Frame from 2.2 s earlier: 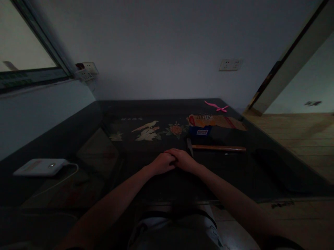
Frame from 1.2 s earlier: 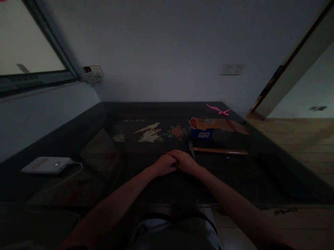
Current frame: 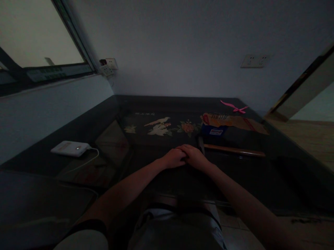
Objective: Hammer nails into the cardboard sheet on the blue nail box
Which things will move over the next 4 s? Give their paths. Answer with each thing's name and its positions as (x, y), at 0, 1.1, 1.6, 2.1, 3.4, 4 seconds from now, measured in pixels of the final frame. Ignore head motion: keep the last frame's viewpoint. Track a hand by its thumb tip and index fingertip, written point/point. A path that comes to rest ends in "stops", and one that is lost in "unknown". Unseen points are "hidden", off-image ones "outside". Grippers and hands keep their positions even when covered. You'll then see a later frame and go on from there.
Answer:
wooden-handled hammer: (225, 149) (225, 149) (225, 149) (225, 149) (222, 155) (219, 165)
blue nail box: (214, 131) (214, 131) (214, 131) (214, 131) (215, 130) (207, 129)
bunch of steel nails: (220, 117) (220, 117) (220, 117) (220, 117) (220, 116) (213, 115)
left hand: (185, 163)/(186, 161) (184, 163)/(186, 162) (184, 163)/(186, 162) (187, 160)/(189, 159) (214, 131)/(212, 112) (206, 130)/(205, 113)
right hand: (185, 157)/(176, 150) (185, 157)/(176, 150) (185, 157)/(176, 150) (191, 157)/(182, 148) (254, 172)/(240, 159) (242, 190)/(230, 174)

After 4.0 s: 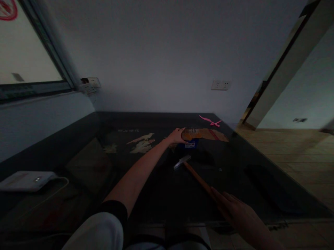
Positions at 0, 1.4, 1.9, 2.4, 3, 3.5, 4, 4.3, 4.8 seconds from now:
wooden-handled hammer: (199, 180) hidden hidden (146, 139) stops
blue nail box: (188, 144) (149, 164) (146, 166) (150, 170) (154, 171) stops
brown cardboard sheet with red stripes: (204, 135) (163, 152) (162, 154) (168, 159) stops
bunch of steel nails: (191, 131) (148, 146) (147, 147) (152, 151) (154, 152) stops
left hand: (187, 144)/(185, 128) (142, 165)/(145, 146) (138, 168)/(143, 148) (144, 172)/(149, 149) (148, 154)/(149, 149) (150, 153)/(150, 155) (139, 145)/(140, 148) (117, 158)/(119, 158) (116, 166)/(122, 162)

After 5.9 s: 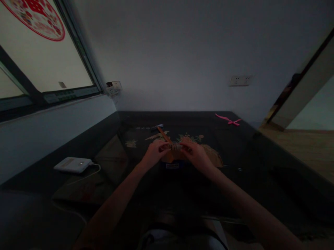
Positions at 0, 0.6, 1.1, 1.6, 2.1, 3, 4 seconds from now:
blue nail box: (172, 165) (172, 165) (172, 165) (172, 165) (172, 165) (172, 165) (136, 142)
brown cardboard sheet with red stripes: (188, 155) (188, 155) (188, 155) (188, 155) (188, 155) (193, 153) (147, 130)
bunch of steel nails: (174, 147) (172, 146) (158, 166) (138, 157) (140, 160) stops
left hand: (168, 149)/(170, 145) (171, 146)/(171, 146) (138, 155)/(137, 156) (138, 153)/(136, 154) (143, 153)/(145, 150) (174, 170)/(183, 144) (139, 144)/(141, 128)
right hand: (182, 151)/(178, 147) (174, 146)/(174, 147) (161, 166)/(158, 168) (138, 160)/(139, 156) (169, 191)/(164, 193) (197, 182)/(192, 183) (196, 183)/(191, 184)

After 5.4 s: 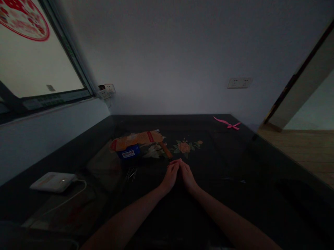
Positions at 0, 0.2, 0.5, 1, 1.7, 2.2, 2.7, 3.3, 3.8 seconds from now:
left hand: (180, 162)/(182, 166) (179, 162)/(182, 169) (185, 168)/(189, 175) (185, 168)/(188, 174) (184, 167)/(188, 167) stops
right hand: (180, 159)/(171, 164) (179, 160)/(171, 165) (183, 166)/(176, 170) stops

